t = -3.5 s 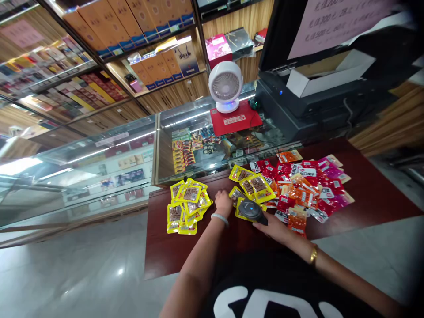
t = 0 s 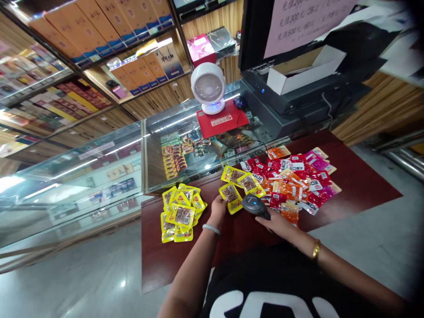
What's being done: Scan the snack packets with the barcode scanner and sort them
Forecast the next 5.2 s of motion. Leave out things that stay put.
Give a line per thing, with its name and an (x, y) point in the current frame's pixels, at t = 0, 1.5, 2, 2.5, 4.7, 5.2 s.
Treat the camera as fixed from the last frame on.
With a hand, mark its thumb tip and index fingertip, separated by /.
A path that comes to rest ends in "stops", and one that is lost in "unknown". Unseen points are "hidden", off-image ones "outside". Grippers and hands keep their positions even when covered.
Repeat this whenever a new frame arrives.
black barcode scanner: (254, 206) (263, 199) (252, 195) (241, 204) (261, 201) (287, 183)
yellow snack packet: (231, 196) (182, 208) (182, 208) hidden hidden hidden
yellow snack packet: (250, 184) (248, 182) (236, 195) (180, 211) (182, 206) (182, 206)
yellow snack packet: hidden hidden hidden hidden (199, 222) (212, 225)
left hand: (231, 196)/(230, 196) (255, 190)/(249, 188) (238, 201)/(236, 199) (196, 210)/(181, 206) (218, 215)/(210, 206) (260, 174)/(251, 170)
right hand: (256, 218)/(253, 209) (264, 210)/(262, 203) (251, 207)/(252, 205) (243, 215)/(242, 209) (264, 213)/(260, 205) (293, 194)/(287, 188)

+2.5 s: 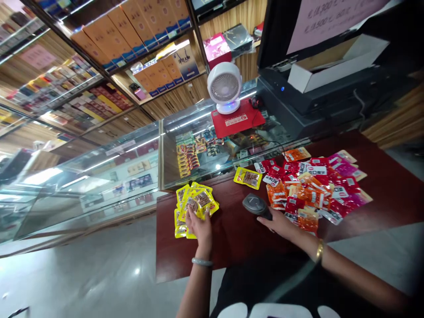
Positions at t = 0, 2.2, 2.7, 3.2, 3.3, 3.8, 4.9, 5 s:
black barcode scanner: (256, 206) (278, 204) (308, 187) (299, 183) (295, 184) (295, 189) (293, 191) (298, 192)
yellow snack packet: hidden (213, 220) (226, 224) stops
red snack packet: hidden (278, 173) (280, 167) (279, 182) (274, 185) (238, 198) hidden hidden
red snack packet: (264, 166) (264, 166) (264, 166) (264, 166) (264, 166) (269, 163) (247, 188) (250, 189)
left hand: (209, 208)/(194, 203) (231, 215)/(222, 205) (276, 176)/(267, 171) (275, 192)/(264, 188) (272, 195)/(261, 192) (266, 171)/(259, 163) (242, 197)/(231, 192) (246, 196)/(235, 190)
right hand: (258, 217)/(257, 211) (280, 217)/(277, 208) (315, 200)/(307, 192) (306, 194)/(297, 188) (302, 196)/(293, 190) (301, 199)/(294, 193) (298, 203)/(291, 196) (303, 203)/(296, 198)

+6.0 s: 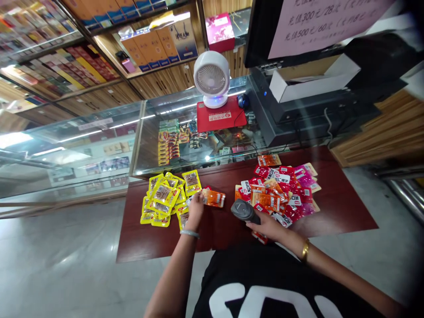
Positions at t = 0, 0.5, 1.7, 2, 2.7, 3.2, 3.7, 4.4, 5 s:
black barcode scanner: (244, 211) (255, 207) (258, 207) (253, 204) (252, 204) (261, 204) (248, 203) (265, 207) (252, 204)
orange snack packet: (213, 198) (206, 193) (206, 193) (206, 193) hidden hidden hidden hidden hidden
orange snack packet: (240, 193) (242, 192) (211, 205) stops
red snack packet: hidden (247, 186) (240, 187) (238, 187) (216, 188) (209, 193) (209, 193) (209, 193) hidden
red snack packet: hidden hidden hidden (254, 181) (254, 181) (245, 184) (216, 192) (212, 200) hidden
orange snack packet: hidden hidden hidden hidden hidden hidden (254, 189) (252, 195) (230, 195)
left hand: (202, 195)/(204, 193) (242, 197)/(239, 195) unknown
right hand: (247, 224)/(242, 214) (256, 220)/(254, 211) (259, 218)/(257, 210) (255, 215)/(253, 207) (253, 216)/(250, 207) (261, 216)/(259, 208) (249, 215)/(247, 206) (265, 218)/(263, 210) (253, 216)/(251, 207)

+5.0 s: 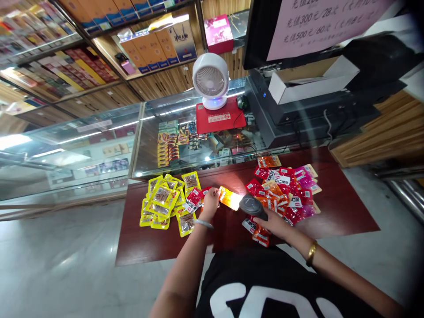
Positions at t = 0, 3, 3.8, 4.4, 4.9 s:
black barcode scanner: (252, 207) (249, 210) (257, 211) (264, 211) (257, 213)
red snack packet: (250, 224) (250, 224) (247, 216) (246, 217) (231, 205)
left hand: (219, 191)/(221, 193) (225, 194)/(227, 194) (238, 203)/(238, 204) (243, 210)/(240, 209) (224, 203)/(222, 200)

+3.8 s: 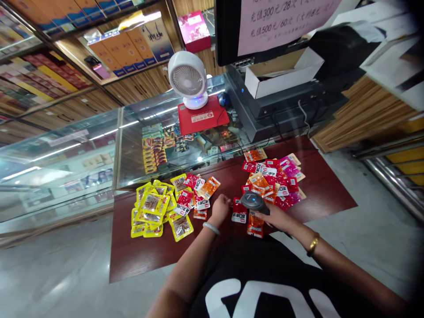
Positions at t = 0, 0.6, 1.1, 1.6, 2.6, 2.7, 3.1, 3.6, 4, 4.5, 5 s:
black barcode scanner: (247, 205) (254, 205) (247, 207) (258, 210) (265, 193) (268, 192) (266, 197) (252, 201) (263, 197) (263, 202) (261, 205)
red snack packet: (239, 211) (238, 212) (223, 203) (212, 198) hidden hidden hidden hidden hidden hidden hidden
red snack packet: hidden (247, 190) (247, 190) (245, 190) (215, 188) (213, 189) (213, 189) hidden hidden hidden hidden
orange snack packet: hidden hidden hidden hidden (252, 200) (252, 200) (247, 196) (228, 192) (205, 190) stops
orange snack packet: (256, 225) (256, 225) (256, 225) (256, 225) (256, 225) (256, 225) (256, 225) (256, 225) (256, 225) (260, 222) (246, 212)
left hand: (230, 200)/(230, 201) (235, 206)/(232, 205) (216, 202)/(214, 199) (245, 191)/(243, 187) (219, 190)/(218, 185) (234, 194)/(233, 188) (236, 188)/(234, 188) (213, 186)/(213, 188) (243, 207)/(241, 206) (255, 219)/(253, 215) (244, 219)/(237, 211)

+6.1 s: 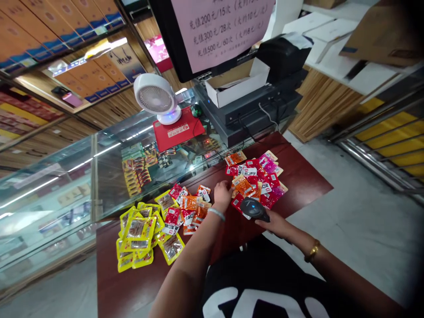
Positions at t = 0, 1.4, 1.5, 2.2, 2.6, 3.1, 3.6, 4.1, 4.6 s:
black barcode scanner: (253, 209) (257, 203) (256, 204) (239, 213) (248, 208) (246, 207) (243, 206) (243, 194) (249, 175)
orange snack packet: (241, 185) (193, 207) (193, 207) (193, 207) hidden hidden hidden hidden hidden
red snack packet: (239, 202) (243, 205) (243, 205) (221, 205) (201, 197) (192, 198) hidden hidden hidden
orange snack packet: hidden (237, 187) (237, 187) (237, 187) (237, 187) (234, 190) (221, 195) (196, 194) (196, 194)
left hand: (232, 187)/(229, 183) (242, 208)/(232, 200) (242, 208)/(233, 201) (219, 209)/(217, 202) (211, 195)/(207, 189) (233, 191)/(229, 189) (219, 194)/(214, 195) (228, 171)/(228, 166) (234, 164)/(230, 159)
right hand: (254, 222)/(252, 214) (257, 213)/(256, 207) (257, 215)/(256, 209) (243, 227)/(239, 217) (250, 220)/(247, 211) unknown

